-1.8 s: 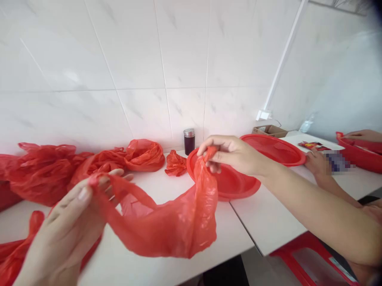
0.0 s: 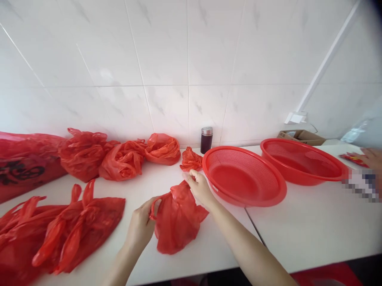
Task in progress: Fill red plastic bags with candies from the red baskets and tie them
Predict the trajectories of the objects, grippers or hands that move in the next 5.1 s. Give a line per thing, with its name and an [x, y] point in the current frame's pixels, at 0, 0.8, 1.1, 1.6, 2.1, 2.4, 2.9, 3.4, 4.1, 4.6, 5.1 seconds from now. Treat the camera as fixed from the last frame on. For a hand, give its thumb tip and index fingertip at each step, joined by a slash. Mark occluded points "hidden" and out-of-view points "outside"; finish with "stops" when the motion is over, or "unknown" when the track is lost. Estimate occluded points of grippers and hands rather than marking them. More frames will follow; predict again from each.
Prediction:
small red candy bag: [178, 221] [175, 211] [175, 206] [174, 208] [175, 214] [178, 218] [175, 220] [172, 223] [131, 224] [119, 225] [117, 227]
left hand: [159, 203]/[166, 202] [159, 197]/[163, 196] [160, 193]/[163, 192] [157, 196]/[160, 202] [151, 221]/[153, 234] [153, 216]/[156, 227] [151, 230]/[152, 236] [163, 210]/[165, 214] [129, 206]/[126, 208] [117, 210]/[104, 205] [114, 210]/[105, 208]
right hand: [184, 174]/[192, 183] [188, 185]/[186, 186] [187, 184]/[186, 184] [190, 181]/[185, 178] [193, 175]/[191, 171] [182, 188]/[184, 183] [188, 172]/[188, 179] [185, 170]/[182, 169] [169, 199]/[169, 196] [166, 203]/[166, 203] [165, 204]/[166, 205]

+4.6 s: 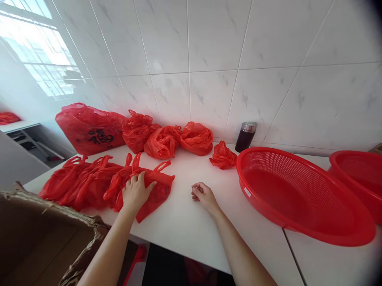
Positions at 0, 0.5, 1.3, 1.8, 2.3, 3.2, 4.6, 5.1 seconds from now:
small red candy bag: [154, 193] [152, 194] outside outside [13, 240] [13, 240] [13, 240] hidden
small red candy bag: [124, 187] [124, 187] [124, 187] [124, 187] [124, 187] [67, 169] hidden hidden
left hand: [154, 181]/[146, 173] [151, 180]/[146, 176] outside unknown
right hand: [192, 188]/[192, 189] [192, 189]/[192, 190] [134, 230]/[129, 218] [111, 244]/[107, 245] unknown

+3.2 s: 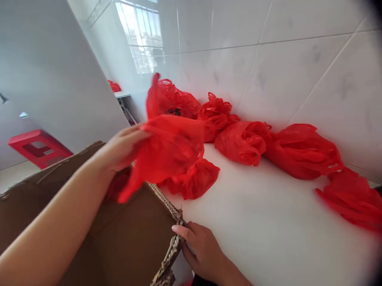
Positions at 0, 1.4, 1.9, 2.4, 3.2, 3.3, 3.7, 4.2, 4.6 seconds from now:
small red candy bag: [198, 179] [198, 179] [198, 179] [192, 173] [125, 191] [126, 194] [124, 193] [121, 191] [115, 187]
small red candy bag: [174, 183] [174, 183] [174, 183] [174, 183] [174, 183] [174, 183] [174, 183] [174, 183] [178, 170]

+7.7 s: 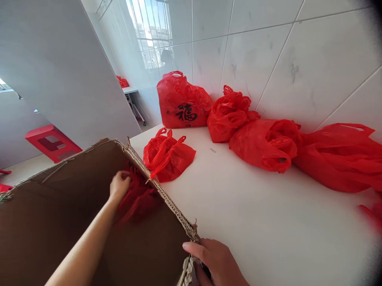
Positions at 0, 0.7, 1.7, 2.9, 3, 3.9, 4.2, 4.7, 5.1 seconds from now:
small red candy bag: [175, 160] [159, 141] [147, 206] [149, 214] [149, 214] hidden hidden hidden hidden
small red candy bag: [158, 153] [158, 153] [158, 153] [139, 147] [101, 184] [144, 209] [154, 215] stops
small red candy bag: [150, 151] [150, 151] [150, 151] [150, 151] [150, 151] [150, 151] [150, 151] [151, 141] [143, 274]
left hand: [131, 168]/[132, 166] [144, 137]/[152, 138] [142, 181]/[140, 181] [113, 137]/[124, 134] [91, 163]/[103, 161] unknown

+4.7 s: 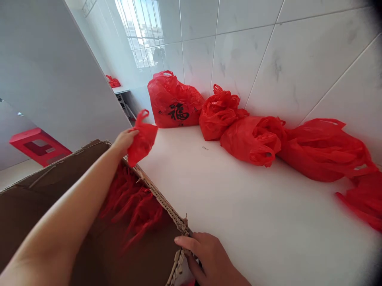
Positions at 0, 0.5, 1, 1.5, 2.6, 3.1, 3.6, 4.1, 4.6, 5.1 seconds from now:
small red candy bag: [141, 141] [135, 270] [157, 230] [153, 223] [148, 214] [149, 221] hidden hidden hidden hidden
empty red plastic bag: hidden hidden hidden hidden hidden outside outside outside outside [324, 204]
left hand: [141, 132]/[142, 133] [145, 246]/[151, 245] [156, 224]/[159, 221] [146, 220]/[149, 214] [159, 203]/[157, 200] unknown
right hand: [192, 257]/[176, 243] [191, 256]/[176, 241] [191, 255]/[176, 240] [191, 255]/[176, 240] [191, 257]/[176, 242] [189, 257]/[174, 239] outside/[348, 269] outside outside outside

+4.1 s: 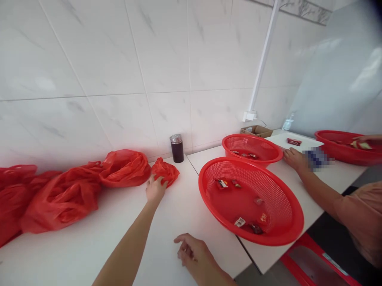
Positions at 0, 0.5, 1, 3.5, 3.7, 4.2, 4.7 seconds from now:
empty red plastic bag: [164, 173] [160, 215] [131, 210] [138, 227] [139, 237] [144, 249] [139, 240]
crumpled red plastic bag: [167, 169] [158, 199] [173, 190] [155, 174] stops
left hand: [166, 181]/[164, 177] [161, 226]/[166, 221] [125, 216]/[130, 214] unknown
right hand: [180, 256]/[174, 247] [169, 223]/[167, 200] [185, 199]/[185, 190] [175, 223]/[164, 196] [164, 242]/[149, 212] [162, 254]/[157, 239] [172, 226]/[160, 207]

